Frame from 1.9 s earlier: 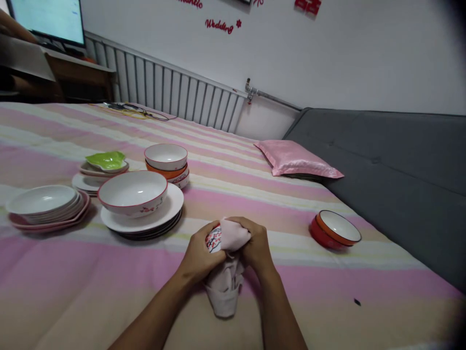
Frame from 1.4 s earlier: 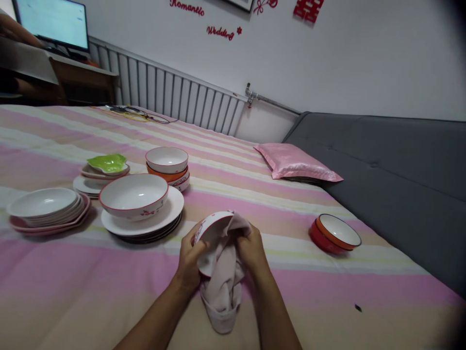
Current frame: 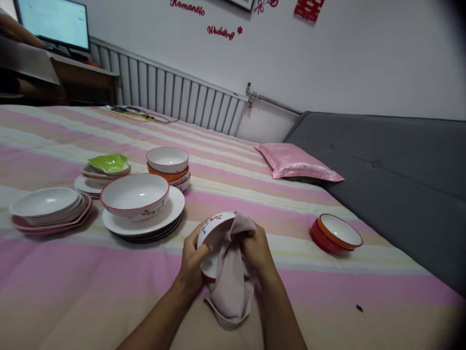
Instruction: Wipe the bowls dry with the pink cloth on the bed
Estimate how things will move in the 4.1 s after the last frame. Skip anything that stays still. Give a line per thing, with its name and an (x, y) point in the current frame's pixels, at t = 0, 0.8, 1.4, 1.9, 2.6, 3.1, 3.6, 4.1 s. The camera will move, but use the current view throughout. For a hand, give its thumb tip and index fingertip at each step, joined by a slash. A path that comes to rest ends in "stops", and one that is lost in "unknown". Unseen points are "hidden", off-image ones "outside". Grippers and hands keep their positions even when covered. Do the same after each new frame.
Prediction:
small white bowl with red rim: (218, 243) (225, 248) (221, 246) (214, 238) (212, 230) (219, 236) (230, 239) (228, 243)
pink cloth: (233, 272) (235, 271) (235, 271) (229, 272) (262, 257) (238, 246) (228, 264) (236, 276)
left hand: (214, 246)/(217, 218) (229, 256)/(232, 232) (221, 251)/(224, 226) (206, 238)/(207, 218) (198, 227)/(198, 217) (214, 224)/(214, 217) (218, 226)/(222, 224) (220, 231)/(218, 227)
right hand: (243, 237)/(231, 224) (244, 238)/(232, 225) (247, 237)/(233, 221) (232, 237)/(226, 234) (295, 221)/(298, 221) (237, 223)/(237, 212) (230, 222)/(221, 224) (216, 258)/(205, 259)

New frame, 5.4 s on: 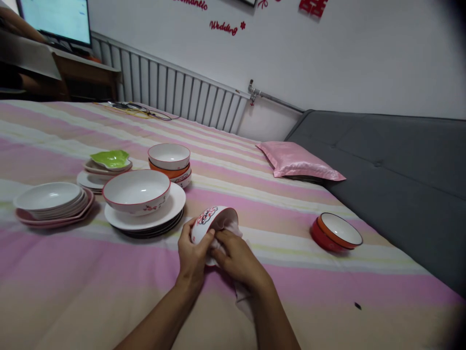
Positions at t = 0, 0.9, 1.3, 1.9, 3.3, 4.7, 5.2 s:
small white bowl with red rim: (216, 231) (209, 228) (210, 229) (212, 231) (211, 231) (209, 231) (225, 241)
pink cloth: (232, 243) (244, 268) (262, 245) (258, 244) (244, 249) (243, 244) (259, 239)
left hand: (213, 228)/(202, 219) (200, 222)/(194, 215) (200, 222)/(194, 215) (203, 223)/(197, 216) (204, 223)/(199, 216) (202, 222)/(194, 217) (224, 234)/(213, 221)
right hand: (213, 249)/(205, 240) (238, 253)/(229, 244) (282, 210)/(278, 208) (275, 210)/(275, 203) (251, 225)/(253, 227) (242, 242)/(249, 246) (270, 213)/(269, 217)

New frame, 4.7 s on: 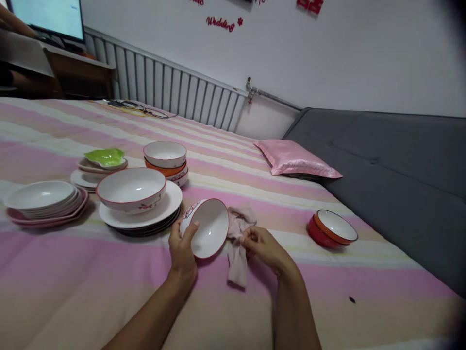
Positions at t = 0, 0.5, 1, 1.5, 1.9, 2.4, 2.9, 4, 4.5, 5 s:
small white bowl with red rim: (205, 228) (221, 239) (225, 245) (223, 246) (222, 243) (223, 250) stops
pink cloth: (239, 241) (255, 236) (249, 230) (245, 235) (241, 236) (233, 236) (234, 238) (234, 238) (234, 238) (240, 241)
left hand: (197, 220)/(190, 215) (220, 231)/(209, 219) (232, 245)/(223, 225) (225, 235)/(218, 223) (222, 231)/(216, 223) (227, 239)/(221, 226) (232, 244)/(226, 228) (231, 242)/(223, 227) (232, 246)/(227, 228) (231, 248)/(227, 229)
right hand: (238, 239)/(245, 243) (266, 210)/(264, 214) (260, 209)/(261, 211) (247, 227)/(252, 212) (240, 218)/(239, 217) (231, 233)/(222, 216) (223, 235)/(220, 218) (241, 236)/(225, 226) (241, 241)/(215, 226) (241, 238)/(221, 225)

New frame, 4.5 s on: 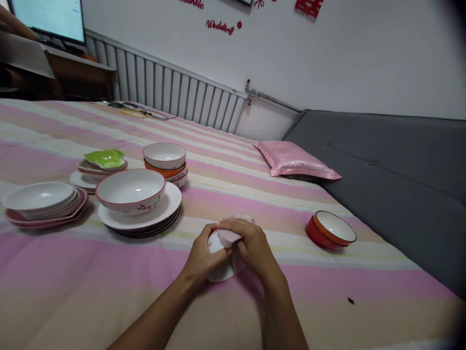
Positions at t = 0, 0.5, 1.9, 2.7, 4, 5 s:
small white bowl with red rim: (224, 252) (225, 252) (224, 251) (225, 253) (218, 241) (224, 251)
left hand: (230, 247)/(225, 229) (229, 249)/(225, 230) (227, 244)/(222, 229) (227, 253)/(226, 233) (210, 236)/(210, 218) (223, 251)/(227, 225)
right hand: (239, 242)/(214, 227) (240, 239)/(220, 226) (245, 240)/(225, 220) (233, 240)/(214, 231) (236, 226)/(228, 225) (239, 242)/(218, 227)

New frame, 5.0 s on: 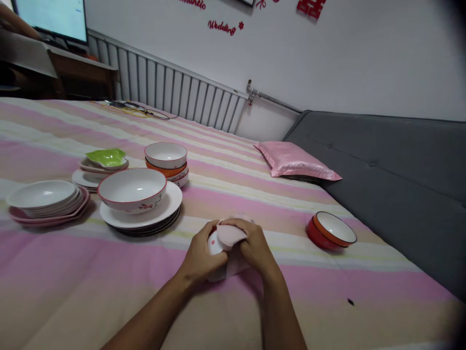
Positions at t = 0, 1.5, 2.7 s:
small white bowl with red rim: (224, 250) (226, 242) (226, 241)
left hand: (224, 250)/(227, 224) (223, 252)/(220, 219) (224, 253)/(219, 217)
right hand: (239, 242)/(218, 226) (242, 238)/(226, 221) (242, 236)/(226, 221)

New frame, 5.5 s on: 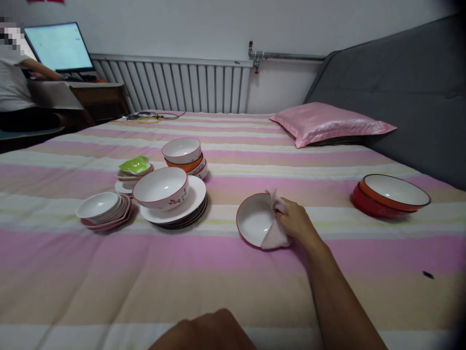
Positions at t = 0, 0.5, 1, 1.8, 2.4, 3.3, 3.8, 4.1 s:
small white bowl with red rim: (258, 221) (259, 220) (265, 209) (235, 205) (254, 217) (252, 214) (260, 222) (261, 235)
pink cloth: (276, 227) (276, 226) (279, 220) (259, 225) (269, 222) (262, 218) (268, 225) (274, 240)
right hand: (281, 213)/(270, 207) (281, 213)/(271, 207) (273, 207)/(271, 208) (265, 204)/(262, 191) (277, 192)/(279, 190) (259, 214)/(260, 203) (267, 213)/(266, 209) (276, 218)/(261, 213)

